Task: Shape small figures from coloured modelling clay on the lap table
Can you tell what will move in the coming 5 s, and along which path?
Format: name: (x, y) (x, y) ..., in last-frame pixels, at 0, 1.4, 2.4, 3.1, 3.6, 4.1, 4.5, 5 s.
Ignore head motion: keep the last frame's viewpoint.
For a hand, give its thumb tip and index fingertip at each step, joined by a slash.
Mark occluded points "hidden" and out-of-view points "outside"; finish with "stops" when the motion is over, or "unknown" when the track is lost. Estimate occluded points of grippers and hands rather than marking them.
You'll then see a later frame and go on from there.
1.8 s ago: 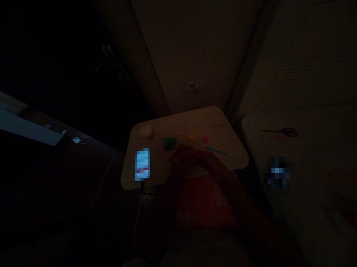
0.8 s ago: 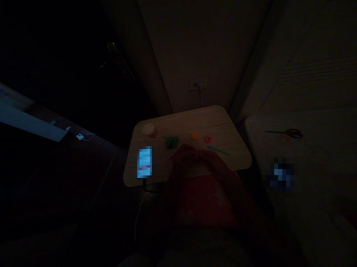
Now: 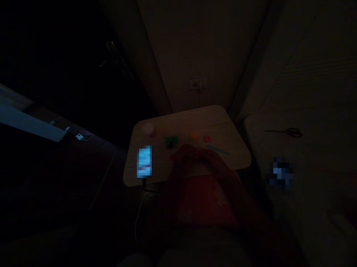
right hand: (200, 153)/(198, 154) (195, 157)/(194, 158) (195, 159)/(196, 158) unknown

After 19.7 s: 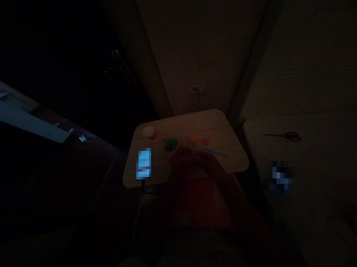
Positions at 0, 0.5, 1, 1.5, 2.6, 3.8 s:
teal sculpting tool: (216, 153) (216, 153) (216, 153) (216, 153) (214, 154) (202, 165)

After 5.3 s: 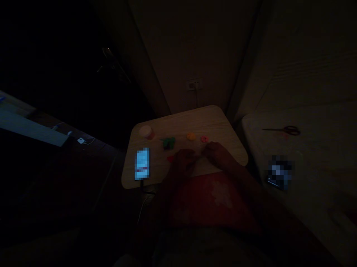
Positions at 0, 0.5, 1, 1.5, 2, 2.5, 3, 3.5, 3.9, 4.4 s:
teal sculpting tool: (202, 151) (203, 151) (208, 151) (204, 157) (202, 160) stops
left hand: (194, 164)/(200, 157) (195, 163)/(200, 158) (198, 157)/(199, 156) (194, 170)/(198, 158) (194, 171)/(199, 158) (194, 172)/(200, 159) (194, 170)/(197, 157) (197, 158)/(198, 159) (194, 164)/(200, 159) (195, 165)/(200, 159)
right hand: (205, 153)/(202, 155) (205, 153)/(203, 156) (211, 152)/(209, 153) (205, 161)/(202, 162) (205, 163)/(203, 165) (202, 164)/(200, 167) (205, 164)/(204, 165) (206, 163)/(205, 165) (203, 165)/(202, 167) (204, 165)/(202, 168)

